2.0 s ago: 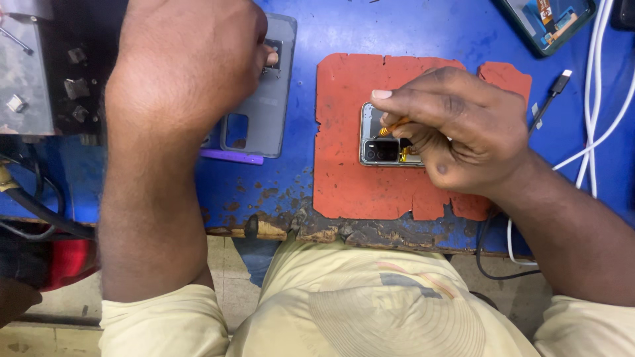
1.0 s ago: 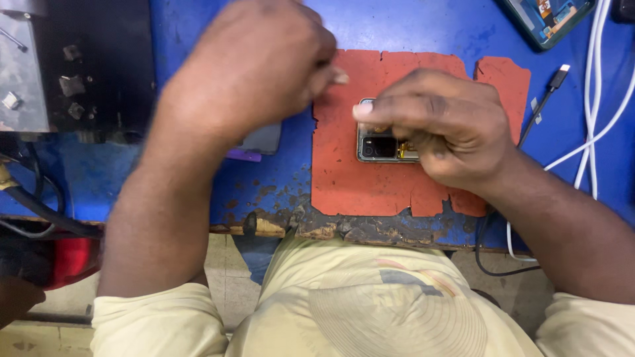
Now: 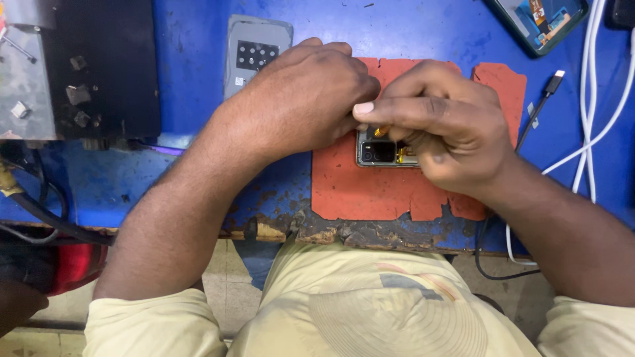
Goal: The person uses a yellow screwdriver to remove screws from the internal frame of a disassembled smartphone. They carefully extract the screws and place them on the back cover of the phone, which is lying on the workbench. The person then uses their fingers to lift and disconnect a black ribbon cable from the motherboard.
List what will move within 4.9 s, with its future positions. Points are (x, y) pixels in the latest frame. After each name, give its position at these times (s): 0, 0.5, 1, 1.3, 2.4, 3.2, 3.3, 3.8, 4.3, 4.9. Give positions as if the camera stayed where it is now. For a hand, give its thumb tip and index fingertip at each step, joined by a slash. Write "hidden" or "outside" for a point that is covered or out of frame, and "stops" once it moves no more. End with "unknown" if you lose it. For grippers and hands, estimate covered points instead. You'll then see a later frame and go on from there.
yellow screwdriver: (380, 131) (377, 135) (406, 112) (374, 131) hidden hidden (369, 131) hidden hidden (394, 130)
left hand: (361, 116)/(356, 109) (358, 109)/(350, 106) (360, 127)/(374, 109) (308, 57)/(301, 47) unknown
right hand: (401, 128)/(364, 112) (409, 119)/(360, 111) (409, 103)/(406, 72) (400, 120)/(377, 100) (391, 136)/(359, 140) (401, 129)/(359, 118) (384, 129)/(360, 111) (403, 126)/(356, 121) (402, 126)/(357, 122) (410, 122)/(392, 97)

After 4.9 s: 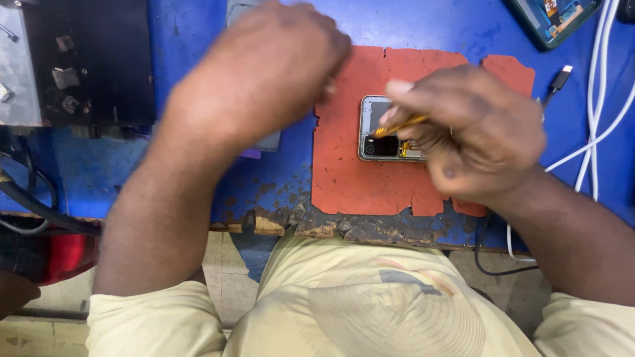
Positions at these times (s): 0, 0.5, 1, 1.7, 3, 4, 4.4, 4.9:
yellow screwdriver: (399, 125) (369, 147) hidden hidden hidden hidden hidden hidden
left hand: (330, 84)/(328, 70) (278, 48)/(261, 28) (298, 33)/(278, 16) (358, 106)/(350, 88) (356, 102)/(346, 90) (368, 150)/(393, 128) (373, 134)/(384, 127) (373, 159)/(388, 122)
right hand: (414, 117)/(398, 91) (380, 138)/(355, 128) (380, 168)/(341, 168) (393, 147)/(351, 152) (395, 154)/(350, 155) (536, 61)/(533, 45) (547, 62)/(553, 52) (482, 54)/(499, 47)

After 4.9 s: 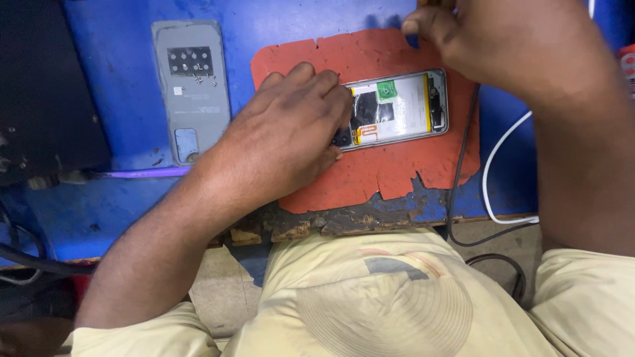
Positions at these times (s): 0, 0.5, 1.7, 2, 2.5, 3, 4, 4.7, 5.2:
left hand: (331, 157)/(335, 118) (325, 151)/(337, 114) (293, 115)/(283, 95) (309, 125)/(299, 104) (314, 134)/(306, 109) (323, 164)/(319, 112) (322, 155)/(326, 113) (330, 154)/(332, 116) (332, 159)/(332, 119)
right hand: (422, 23)/(439, 12) outside/(529, 1) (543, 73)/(555, 45) (434, 107)/(431, 91) (376, 125)/(365, 114) (373, 128)/(363, 117) (373, 122)/(364, 112) (369, 122)/(360, 112) (369, 123)/(359, 114)

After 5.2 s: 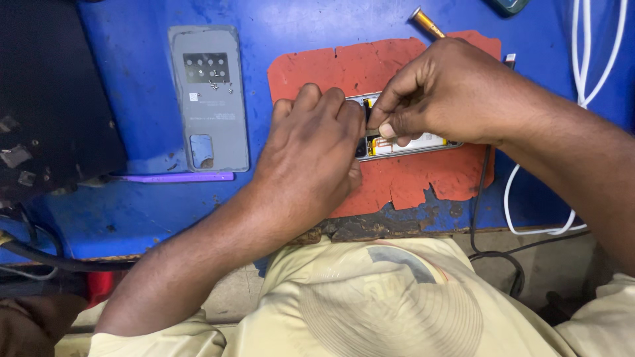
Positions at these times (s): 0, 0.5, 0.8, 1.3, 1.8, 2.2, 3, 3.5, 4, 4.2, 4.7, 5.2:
black camera lens cover: (361, 148) (361, 148) (361, 148) (361, 148) (361, 148) (361, 148) (361, 148) (361, 148) (305, 130) (273, 119) (189, 92) (156, 67)
small metal pry blade: (373, 132) (373, 133) (373, 133) (373, 133) (374, 131) (373, 132) (372, 132) (372, 133) (372, 132) (371, 134) (388, 119) (495, 113)
left hand: (347, 167)/(350, 127) (348, 168)/(351, 124) (346, 167)/(351, 124) (345, 165)/(350, 125) (337, 166)/(351, 130) (321, 154)/(346, 133) (322, 159)/(346, 134) (342, 165)/(350, 132) (347, 169)/(353, 126) (350, 162)/(357, 121) (169, 92)/(169, 54) (113, 58)/(143, 31)
right hand: (387, 131)/(377, 119) (386, 133)/(380, 120) (389, 133)/(378, 119) (390, 132)/(378, 119) (391, 131)/(379, 119) (390, 130)/(379, 118) (388, 132)/(376, 119) (387, 132)/(376, 122) (387, 131)/(374, 123) (385, 133)/(375, 124) (408, 121)/(394, 106) (517, 103)/(504, 97)

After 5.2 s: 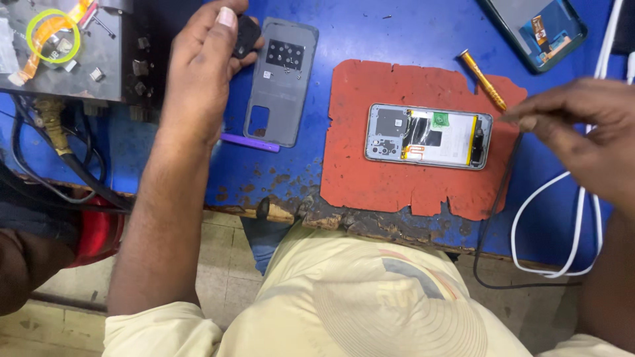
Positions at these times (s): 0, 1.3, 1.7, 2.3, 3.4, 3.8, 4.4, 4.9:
yellow screwdriver: (485, 83) (457, 18) (460, 11) (391, 132) (376, 134) (370, 135) (369, 132) (400, 128)
black camera lens cover: (246, 37) hidden hidden (276, 37) stops
left hand: (226, 16)/(248, 7) (343, 9)/(339, 5) unknown
right hand: (526, 112)/(517, 107) (473, 35)/(471, 16) (470, 43)/(474, 23) (386, 131)/(392, 105) (386, 140)/(360, 133) (394, 134)/(367, 123) (390, 135)/(365, 119) (404, 120)/(411, 95)

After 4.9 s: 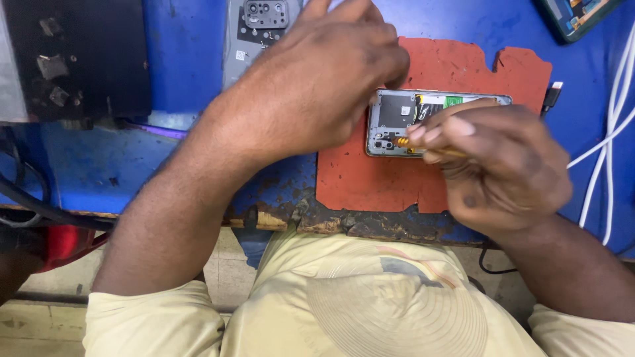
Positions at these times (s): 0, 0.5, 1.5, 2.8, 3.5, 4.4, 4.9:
yellow screwdriver: (422, 147) (449, 147) (395, 155) (396, 149) (430, 155) (430, 140) (426, 142)
left hand: (374, 95)/(387, 83) (338, 71)/(341, 65) (254, 46)/(251, 19) (371, 104)/(365, 97) (373, 145)/(388, 123) (382, 142)/(383, 137) (385, 145)/(386, 134)
right hand: (427, 138)/(449, 120) (448, 134)/(480, 111) (399, 169)/(391, 170) (420, 166)/(397, 141) (439, 140)/(446, 127) (436, 134)/(445, 117) (431, 139)/(438, 125)

